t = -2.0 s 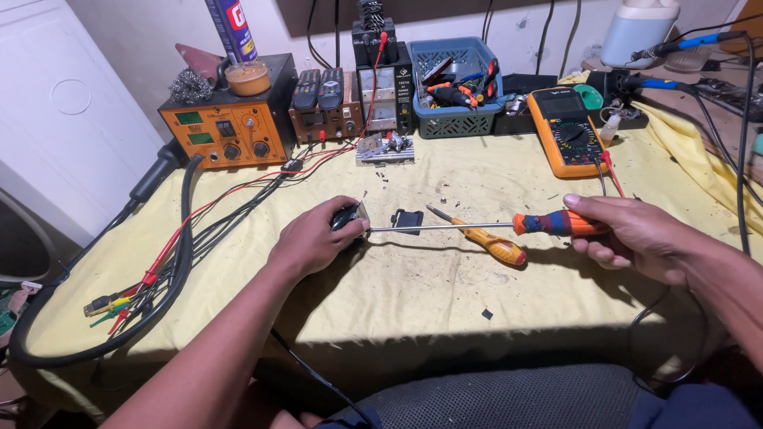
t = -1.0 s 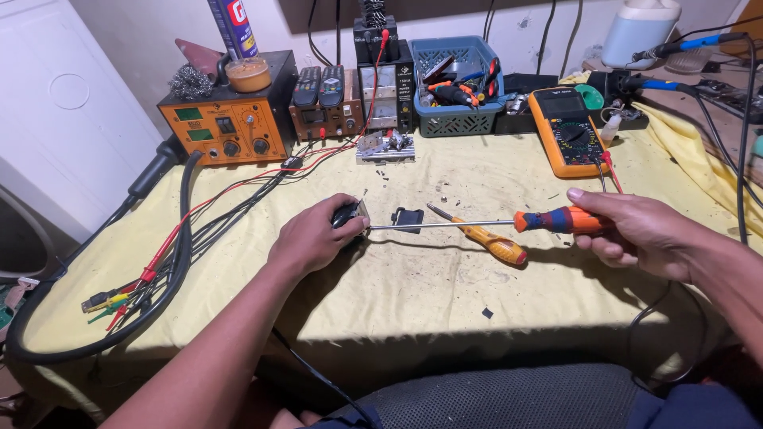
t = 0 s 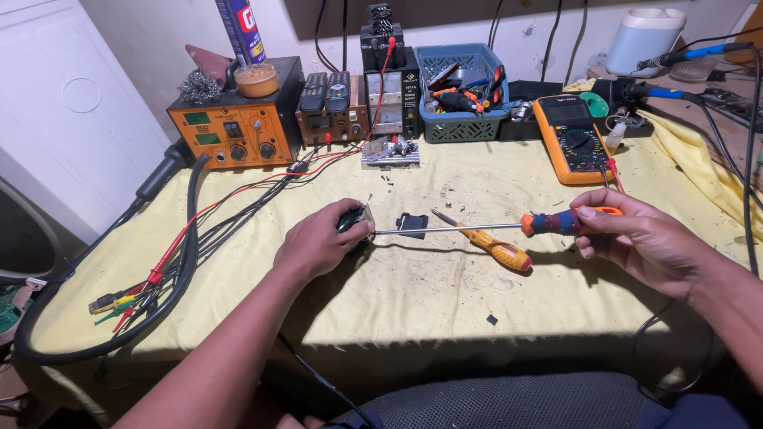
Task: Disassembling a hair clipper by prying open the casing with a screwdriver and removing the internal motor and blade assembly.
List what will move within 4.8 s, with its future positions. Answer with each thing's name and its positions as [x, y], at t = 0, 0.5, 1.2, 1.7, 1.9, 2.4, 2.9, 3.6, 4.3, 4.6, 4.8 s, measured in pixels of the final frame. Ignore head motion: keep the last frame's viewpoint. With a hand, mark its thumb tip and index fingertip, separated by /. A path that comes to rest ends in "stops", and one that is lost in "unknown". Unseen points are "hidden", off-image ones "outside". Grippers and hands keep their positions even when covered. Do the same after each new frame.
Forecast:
long screwdriver with orange and blue handle: [528, 224] [574, 211] [584, 218] [585, 229] [530, 217] [589, 225] [588, 225] [466, 206] [457, 190] [494, 200] [518, 207]
right hand: [581, 218]/[575, 209] [637, 208]/[631, 204] [636, 219]/[632, 215] [617, 246]/[605, 232] [539, 211]/[540, 200] [451, 201]/[448, 195] [447, 201]/[440, 197] [476, 214]/[475, 206] [465, 189]/[450, 185] [459, 183]/[450, 182] [457, 190]/[455, 191]

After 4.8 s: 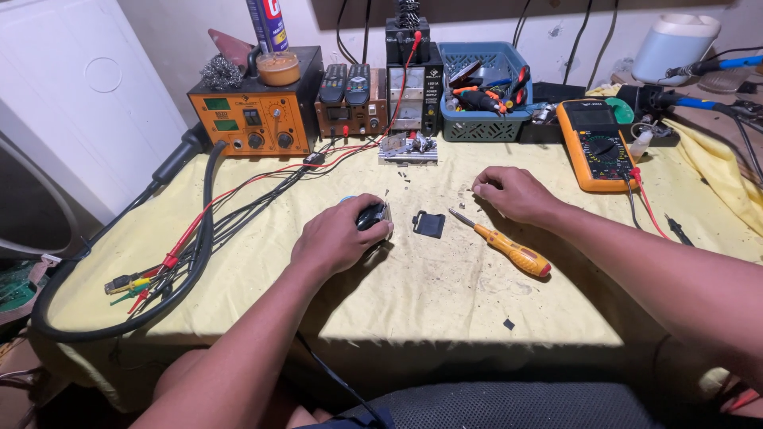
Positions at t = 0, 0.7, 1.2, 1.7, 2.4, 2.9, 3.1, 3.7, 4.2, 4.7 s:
long screwdriver with orange and blue handle: [540, 211] [618, 239] [620, 245] [626, 240] stops
small yellow screwdriver: [504, 244] [504, 244] [504, 244] [504, 231] [572, 228] stops
silver clipper blade: [389, 216] [389, 216] [387, 215] [390, 217] [390, 216] [393, 216] [401, 218] [494, 207] [496, 221] [495, 223]
right hand: [477, 189]/[474, 191] [516, 156]/[511, 154] [528, 166]/[528, 159] [505, 238]/[503, 226] [480, 228]/[475, 209] [387, 238]/[385, 201] [402, 236]/[395, 198] [496, 218]/[489, 194] [509, 228]/[491, 217] [509, 227]/[489, 220]

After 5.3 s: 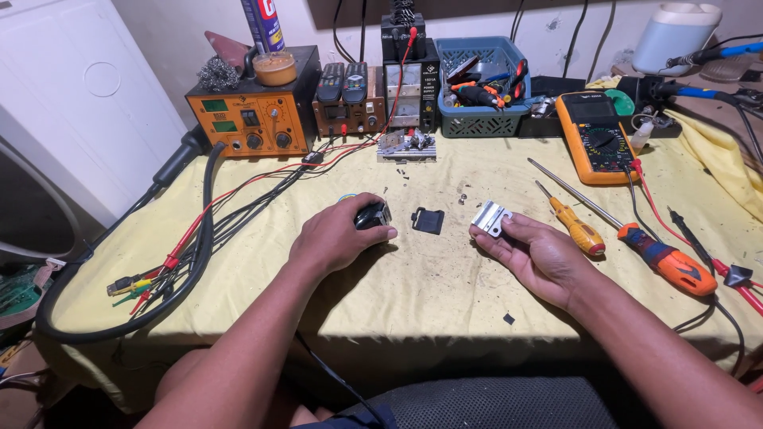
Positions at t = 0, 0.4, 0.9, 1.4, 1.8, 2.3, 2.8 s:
right hand: [504, 223]/[487, 215] [492, 210]/[495, 218] [487, 214]/[491, 220] [484, 225]/[487, 222] [498, 212]/[488, 215] stops

